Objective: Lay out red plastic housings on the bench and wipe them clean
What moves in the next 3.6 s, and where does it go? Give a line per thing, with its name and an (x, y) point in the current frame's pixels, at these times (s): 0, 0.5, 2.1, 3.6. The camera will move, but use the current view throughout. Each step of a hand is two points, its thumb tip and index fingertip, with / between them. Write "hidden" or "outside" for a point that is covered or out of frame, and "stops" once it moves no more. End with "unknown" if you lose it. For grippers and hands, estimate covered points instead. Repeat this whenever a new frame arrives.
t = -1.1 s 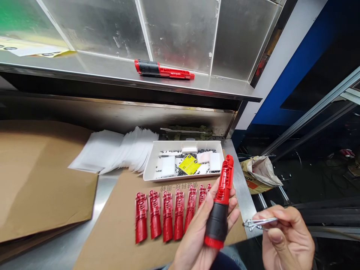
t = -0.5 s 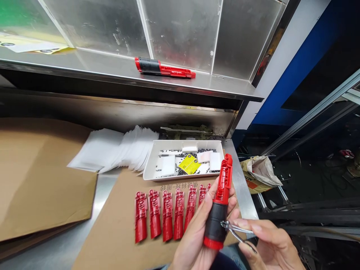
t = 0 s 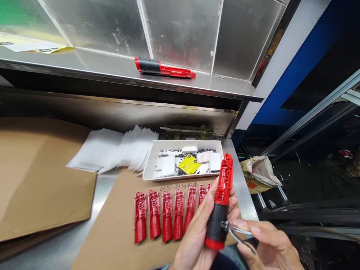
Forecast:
red plastic housing with black grip: (221, 202) (222, 202) (211, 191) (180, 173)
metal nail clipper: (238, 233) (238, 234) (266, 226) hidden
white sponge block: (215, 161) (215, 161) (215, 161) (207, 163)
left hand: (217, 194)/(216, 182) (215, 194)/(216, 182) (203, 183)/(212, 174) (179, 172)/(191, 177)

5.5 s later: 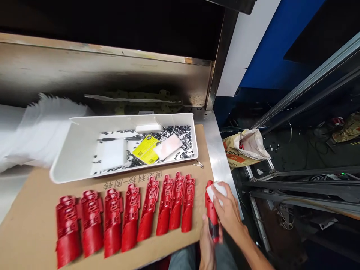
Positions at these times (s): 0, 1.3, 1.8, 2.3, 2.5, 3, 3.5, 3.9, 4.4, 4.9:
red plastic housing with black grip: (213, 213) hidden (210, 218) (217, 217) (217, 215) (217, 216) (207, 222) (203, 224) (203, 224) (199, 227)
white sponge block: (217, 192) (206, 220) (215, 192) (223, 212) (219, 196) (216, 193) (214, 198) (213, 194) (211, 196) (206, 204)
right hand: (219, 214)/(211, 203) (210, 212)/(199, 209) (216, 207)/(206, 197) (221, 214)/(214, 202) (220, 212)/(213, 199) (216, 201)/(210, 191) (217, 198)/(208, 189) (215, 198)/(205, 189) (213, 201)/(203, 193) (208, 209)/(199, 200)

